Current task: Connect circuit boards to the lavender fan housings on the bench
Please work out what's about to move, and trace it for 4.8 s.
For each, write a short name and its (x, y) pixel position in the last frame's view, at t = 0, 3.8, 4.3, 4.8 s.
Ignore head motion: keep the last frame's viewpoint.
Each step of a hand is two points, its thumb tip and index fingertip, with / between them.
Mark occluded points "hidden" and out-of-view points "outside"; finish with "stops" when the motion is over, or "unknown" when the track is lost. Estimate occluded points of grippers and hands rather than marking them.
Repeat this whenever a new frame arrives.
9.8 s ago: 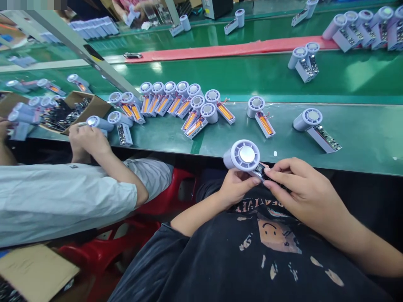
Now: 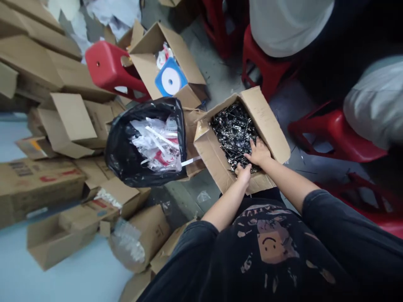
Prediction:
left hand: (248, 164)/(242, 162) (223, 123)/(222, 126) unknown
right hand: (244, 154)/(251, 140) (224, 137)/(234, 118) (226, 141)/(235, 122) (228, 139)/(237, 122)

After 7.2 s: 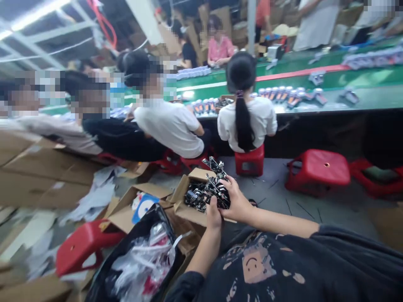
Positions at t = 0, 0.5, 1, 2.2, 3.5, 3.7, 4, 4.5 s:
bunch of black circuit boards: (217, 188) (300, 174) (380, 140) (346, 96) (333, 96) (334, 95) (338, 95) (338, 95)
left hand: (213, 193)/(214, 185) (309, 178)/(297, 170) (393, 139)/(366, 139) (352, 91)/(340, 96) (337, 95)/(328, 98) (342, 97)/(324, 98) (335, 118)/(327, 119) (322, 154)/(318, 153)
right hand: (219, 210)/(219, 180) (299, 198)/(310, 170) (367, 158)/(387, 136) (343, 104)/(349, 94) (336, 95)/(338, 92) (340, 91)/(342, 89) (362, 113)/(357, 113) (335, 158)/(334, 157)

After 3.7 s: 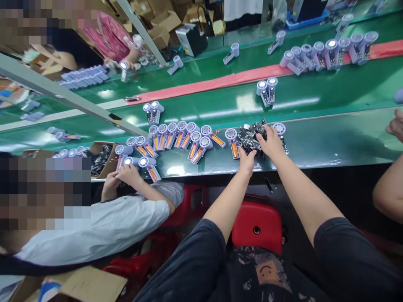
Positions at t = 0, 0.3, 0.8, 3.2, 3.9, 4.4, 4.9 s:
red plastic stool: (257, 227) (257, 227) (255, 231) (237, 205) hidden hidden hidden
single black circuit board: hidden hidden hidden hidden hidden (240, 148) (214, 165)
left hand: (257, 149)/(240, 141) (245, 191)/(242, 180) (254, 210)/(252, 202) unknown
right hand: (257, 134)/(264, 125) (283, 183)/(281, 175) (271, 210)/(271, 206) unknown

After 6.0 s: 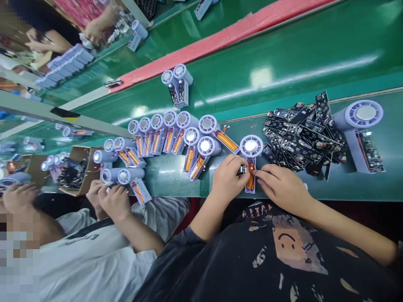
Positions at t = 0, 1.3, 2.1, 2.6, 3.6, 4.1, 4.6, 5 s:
lavender fan housing with orange battery: (251, 160) (253, 181) (256, 186) stops
single black circuit board: (242, 170) (234, 181) (233, 184) (233, 183) (234, 185) (234, 187) (239, 185) (240, 184)
left hand: (246, 171)/(248, 171) (247, 182)/(243, 181) (248, 185)/(246, 182) (253, 186)/(246, 185) (253, 188)/(249, 186) (249, 185)/(246, 187) (245, 189)/(244, 181) (241, 187)/(246, 179)
right hand: (260, 179)/(253, 174) (266, 183)/(259, 185) (247, 183)/(246, 182) (250, 183)/(247, 183) (252, 182)/(248, 183) (251, 182)/(248, 182) (249, 181)/(248, 186) (251, 181)/(251, 187)

